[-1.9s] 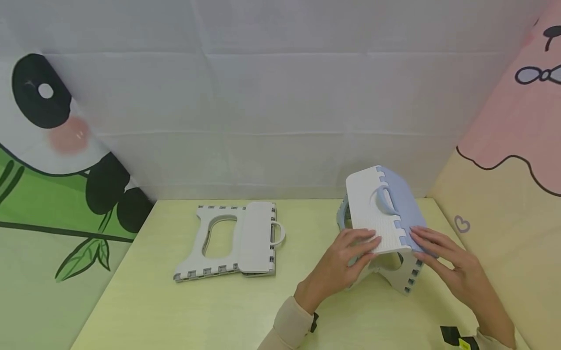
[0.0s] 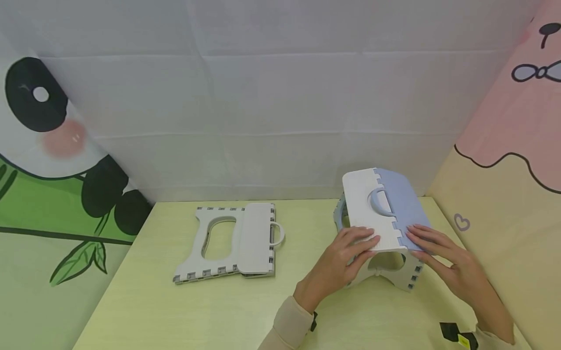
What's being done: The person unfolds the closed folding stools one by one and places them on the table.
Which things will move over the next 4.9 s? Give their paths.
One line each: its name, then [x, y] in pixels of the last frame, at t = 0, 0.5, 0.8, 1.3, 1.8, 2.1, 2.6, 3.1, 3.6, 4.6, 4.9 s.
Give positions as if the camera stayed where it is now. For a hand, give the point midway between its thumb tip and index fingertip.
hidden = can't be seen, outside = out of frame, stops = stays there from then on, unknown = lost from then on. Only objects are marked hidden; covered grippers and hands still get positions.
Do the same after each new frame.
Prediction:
left hand: [367, 246] [368, 246] [367, 246] [369, 244] [371, 244] [371, 244] [374, 242] [376, 240] [378, 238] [364, 240] [357, 241]
right hand: [406, 247] [405, 249] [404, 247] [405, 246] [405, 245] [405, 245] [407, 244] [409, 242] [411, 240] [400, 241] [394, 245]

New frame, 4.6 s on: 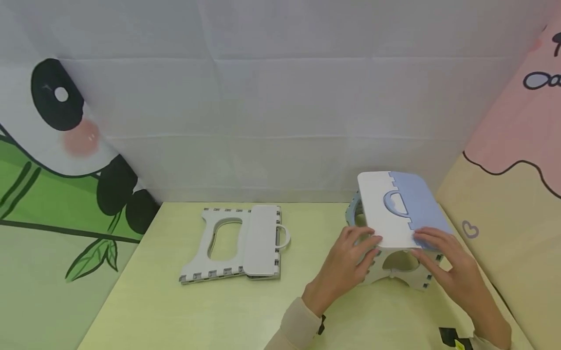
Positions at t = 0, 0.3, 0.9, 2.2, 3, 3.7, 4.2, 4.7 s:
left hand: [370, 245] [363, 246] [346, 247] [307, 250] [289, 253] [276, 254] [267, 257] [257, 258]
right hand: [408, 247] [401, 251] [383, 254] [339, 262] [331, 260] [323, 256] [318, 252] [314, 251]

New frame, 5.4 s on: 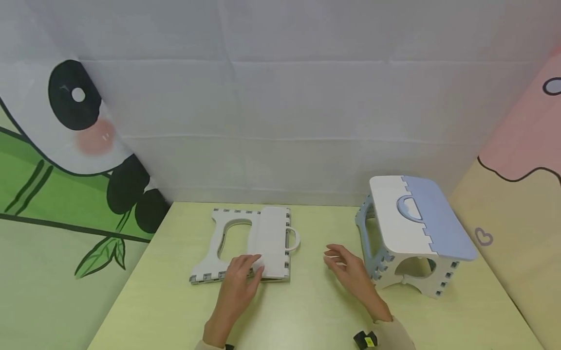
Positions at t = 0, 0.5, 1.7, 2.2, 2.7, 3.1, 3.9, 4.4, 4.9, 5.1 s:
left hand: [255, 262] [247, 263] [236, 266] stops
right hand: [317, 252] [311, 251] [298, 247] [295, 245] [291, 243] stops

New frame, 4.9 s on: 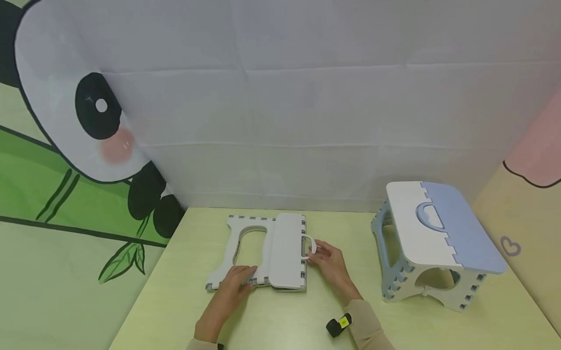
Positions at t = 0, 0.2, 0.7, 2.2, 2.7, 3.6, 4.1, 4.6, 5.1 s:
white folding stool: [266, 251] [268, 251] [271, 251] [281, 251] [285, 250] [292, 248] [294, 247] stops
left hand: [248, 276] [250, 276] [253, 277] [262, 279] [265, 280] [272, 280] [274, 280] [277, 280] [279, 280]
right hand: [302, 248] [304, 247] [308, 245] [319, 239] [322, 235] [328, 231] [329, 228] [330, 226] [331, 224]

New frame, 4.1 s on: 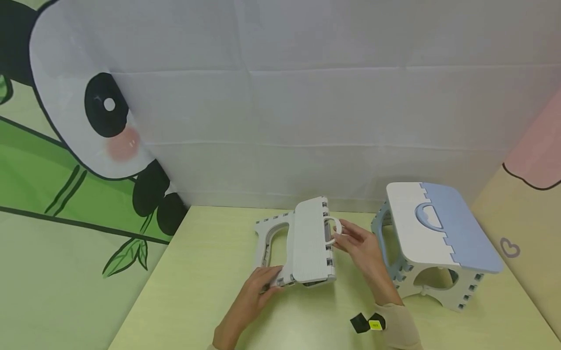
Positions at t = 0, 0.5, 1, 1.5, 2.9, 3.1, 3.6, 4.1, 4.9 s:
white folding stool: [295, 245] [296, 244] [298, 243] [301, 242] [307, 240] [307, 240] [308, 240] [310, 239] [313, 239]
left hand: [274, 277] [277, 277] [279, 277] [282, 277] [290, 276] [290, 276] [291, 276] [293, 275] [299, 275]
right hand: [328, 227] [330, 225] [330, 223] [331, 220] [331, 212] [330, 211] [327, 209] [325, 207] [320, 203]

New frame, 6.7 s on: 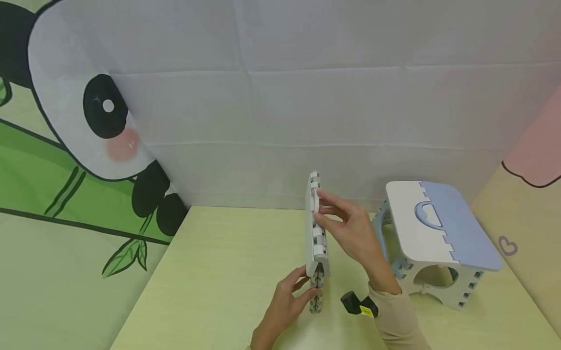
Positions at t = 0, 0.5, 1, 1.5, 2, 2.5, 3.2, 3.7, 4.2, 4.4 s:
right hand: [309, 205] [323, 210] [325, 224] [324, 236] [323, 247] [319, 258] [314, 266] [312, 270] stops

